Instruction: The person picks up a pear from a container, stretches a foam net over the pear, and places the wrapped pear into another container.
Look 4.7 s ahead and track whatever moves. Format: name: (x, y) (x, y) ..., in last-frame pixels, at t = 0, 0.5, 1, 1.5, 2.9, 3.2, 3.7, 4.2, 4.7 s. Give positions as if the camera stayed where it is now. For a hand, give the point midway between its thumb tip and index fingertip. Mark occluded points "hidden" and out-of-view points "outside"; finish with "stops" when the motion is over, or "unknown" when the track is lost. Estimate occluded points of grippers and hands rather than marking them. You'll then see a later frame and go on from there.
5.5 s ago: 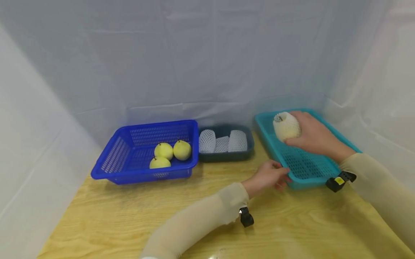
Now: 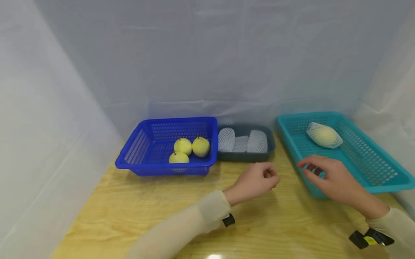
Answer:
left hand: (269, 178) (237, 179) (202, 172) (166, 158) (125, 158) stops
right hand: (291, 168) (279, 178) (274, 183) (272, 187) (250, 181) (237, 173) (212, 157) (197, 145) (190, 142)

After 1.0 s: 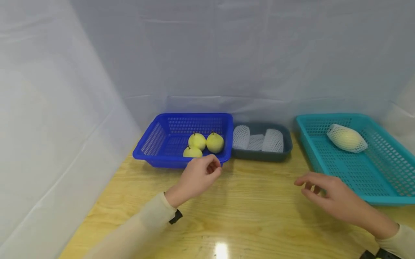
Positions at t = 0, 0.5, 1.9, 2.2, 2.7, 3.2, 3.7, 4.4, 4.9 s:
left hand: (215, 168) (180, 152) (142, 149) stops
right hand: (289, 184) (286, 189) (263, 180) (251, 171) (226, 154) (211, 141) (205, 138) (202, 139) (204, 142)

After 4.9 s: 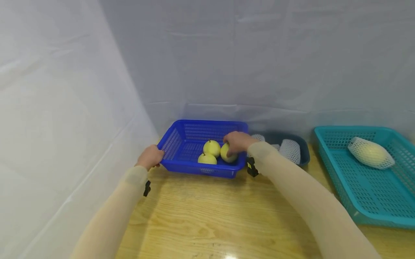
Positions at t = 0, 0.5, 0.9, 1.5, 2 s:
yellow pear: (229, 153) (229, 153) (229, 154) (227, 149) (228, 143)

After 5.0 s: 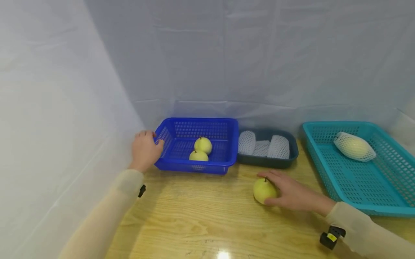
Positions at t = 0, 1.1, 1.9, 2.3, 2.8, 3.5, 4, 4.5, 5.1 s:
white foam net sleeve: (279, 147) (279, 147) (279, 147) (279, 146) (278, 146) (277, 144) (277, 140) (283, 147) (278, 164)
left hand: (155, 139) (229, 168) (234, 173) (233, 175) (232, 178) (233, 178) (233, 178) (237, 176) (249, 161)
right hand: (253, 185) (270, 174) (264, 150) (264, 145) (263, 148) (266, 144) (272, 133) (278, 142) (271, 157)

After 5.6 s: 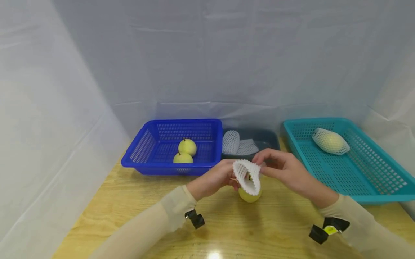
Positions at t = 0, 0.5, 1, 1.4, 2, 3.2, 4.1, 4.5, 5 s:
white foam net sleeve: (248, 177) (256, 180) (255, 178) (255, 178) (256, 180) (250, 186) stops
left hand: (241, 167) (240, 170) (244, 172) (241, 171) (236, 173) (231, 177) (239, 182) (241, 187) (246, 189)
right hand: (251, 165) (251, 157) (247, 160) (250, 156) (252, 162) (249, 173) (246, 180) (245, 184) (246, 185)

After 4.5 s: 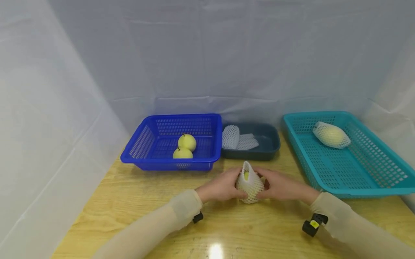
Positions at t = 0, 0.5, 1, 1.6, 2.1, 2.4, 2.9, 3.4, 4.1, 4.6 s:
yellow pear: (250, 186) (251, 184) (250, 177) (248, 173) (248, 171) (249, 169) stops
white foam net sleeve: (250, 183) (251, 182) (250, 175) (248, 173) (248, 171) (248, 168) stops
left hand: (241, 182) (246, 184) (244, 176) (241, 171) (241, 169) (239, 165) stops
right hand: (245, 179) (246, 180) (247, 174) (245, 172) (246, 170) (246, 167) (247, 167) (250, 163) stops

